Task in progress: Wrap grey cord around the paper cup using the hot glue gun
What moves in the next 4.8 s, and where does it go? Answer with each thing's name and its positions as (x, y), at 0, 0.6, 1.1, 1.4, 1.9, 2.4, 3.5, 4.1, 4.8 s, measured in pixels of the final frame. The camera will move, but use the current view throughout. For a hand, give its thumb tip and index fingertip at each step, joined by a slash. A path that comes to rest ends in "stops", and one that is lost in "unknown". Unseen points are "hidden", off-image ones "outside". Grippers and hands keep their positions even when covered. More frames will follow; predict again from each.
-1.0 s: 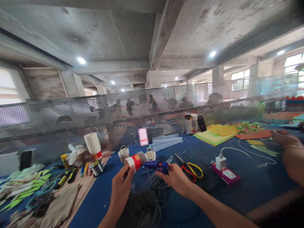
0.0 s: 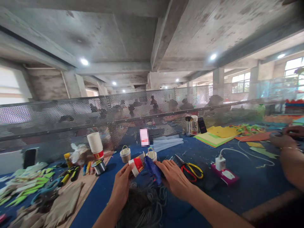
red and white paper cup: (137, 165) (136, 163) (137, 164) (138, 164) (140, 165) (141, 165) (148, 175) stops
blue hot glue gun: (153, 169) (156, 169) (181, 165) (184, 166) stops
left hand: (126, 164)/(128, 162) (122, 163)/(123, 162) (126, 165)/(126, 162) (125, 164)/(126, 162) (128, 165)/(130, 162) (129, 166)/(133, 161) (139, 172)/(142, 172) (140, 173)/(142, 176) (140, 174)/(142, 176)
right hand: (154, 178)/(146, 164) (163, 173)/(151, 165) (179, 172)/(175, 163) (182, 172)/(178, 164) (183, 173)/(181, 167) (141, 180)/(139, 169) (147, 164)/(146, 166) (147, 164)/(147, 165) (148, 162)/(148, 165)

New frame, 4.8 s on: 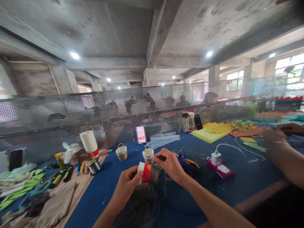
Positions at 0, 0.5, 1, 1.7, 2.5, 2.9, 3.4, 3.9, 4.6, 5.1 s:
red and white paper cup: (147, 174) (147, 174) (148, 173) (149, 174) (144, 164) (143, 166) (145, 170) (146, 173) (147, 177) (146, 170)
left hand: (136, 172)/(139, 174) (136, 172)/(138, 174) (135, 173)/(138, 177) (135, 175)/(139, 176) (131, 168)/(135, 166) (129, 166)/(134, 161) (132, 170)/(136, 166) (134, 171)/(137, 172) (135, 176)/(138, 178) (134, 170)/(138, 169)
right hand: (145, 160)/(145, 162) (146, 159)/(146, 161) (146, 160)/(147, 161) (145, 162)/(146, 163) (147, 156)/(143, 159) (141, 172)/(141, 158) (147, 157)/(141, 166) (148, 157)/(149, 160) (148, 157)/(149, 160) (150, 154)/(146, 156)

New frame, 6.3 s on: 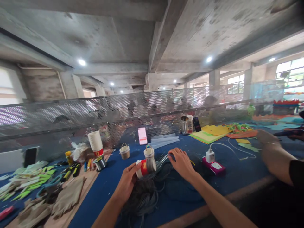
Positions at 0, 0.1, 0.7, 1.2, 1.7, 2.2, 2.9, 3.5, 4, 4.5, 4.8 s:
red and white paper cup: (145, 167) (145, 167) (142, 167) (143, 169) (143, 168) (137, 161) (137, 158) (138, 159) (136, 158) stops
blue hot glue gun: (179, 159) (179, 159) (179, 159) (179, 159) (179, 159) (179, 159) (179, 161) (180, 152) (153, 152) (154, 158) (153, 159)
left hand: (134, 164)/(137, 163) (133, 164)/(136, 163) (132, 167)/(132, 173) (132, 169)/(131, 175) (133, 170)/(131, 177) (128, 165)/(128, 169) (129, 164)/(130, 163) (128, 164)/(129, 166) (127, 163)/(128, 160) stops
right hand: (162, 157)/(161, 156) (169, 159)/(168, 156) (175, 162)/(175, 157) (146, 167)/(143, 165) (146, 169)/(143, 164) (146, 173)/(144, 173) (175, 164)/(175, 161) (174, 159)/(174, 152) (145, 159)/(142, 159) (144, 167)/(147, 169) (143, 168)/(146, 171)

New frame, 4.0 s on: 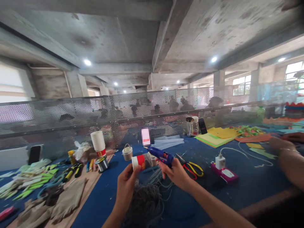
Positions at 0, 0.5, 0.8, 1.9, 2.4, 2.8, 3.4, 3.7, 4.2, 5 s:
blue hot glue gun: (161, 156) (162, 163) (161, 164) (162, 163) (163, 163) (163, 163) (163, 163) (163, 162) stops
right hand: (151, 163)/(148, 163) (150, 172)/(153, 174) (149, 174)/(152, 176) (150, 172)/(151, 174) (150, 172)/(150, 173) (150, 172)/(150, 172) (151, 171)/(150, 172) stops

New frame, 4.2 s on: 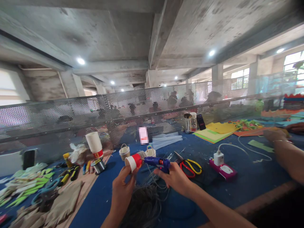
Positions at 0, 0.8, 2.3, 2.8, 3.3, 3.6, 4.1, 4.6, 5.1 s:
blue hot glue gun: (158, 163) (159, 162) (158, 164) (157, 165) (158, 164) (159, 162) (159, 163) (186, 163) (186, 165)
right hand: (146, 172)/(147, 172) (147, 170)/(147, 170) (146, 172)/(147, 173) (146, 173)/(147, 173) (146, 173)/(147, 173) (147, 170)/(148, 171) (155, 174)/(153, 160) (185, 168)/(182, 160) (186, 170)/(183, 162)

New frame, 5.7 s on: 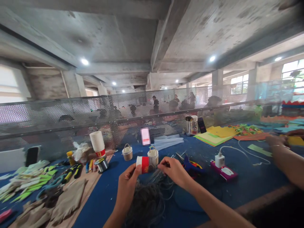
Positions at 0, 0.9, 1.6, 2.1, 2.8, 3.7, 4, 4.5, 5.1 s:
red and white paper cup: (145, 165) (150, 169) (151, 170) (151, 172) (148, 166) (148, 169) (149, 169) (151, 174) (154, 176)
left hand: (132, 167)/(135, 165) (137, 170)/(140, 168) (137, 171)/(141, 171) (137, 173)/(140, 173) (134, 169)/(137, 165) (136, 168)/(139, 167) (136, 169)/(139, 168) (138, 170)/(141, 172) (141, 171)/(144, 176)
right hand: (149, 167)/(151, 170) (149, 153)/(149, 155) (148, 157)/(148, 159) (148, 161)/(148, 164) (151, 156)/(148, 160) (146, 175)/(146, 160) (152, 157)/(146, 156) (151, 160)/(149, 164) (154, 156)/(153, 161)

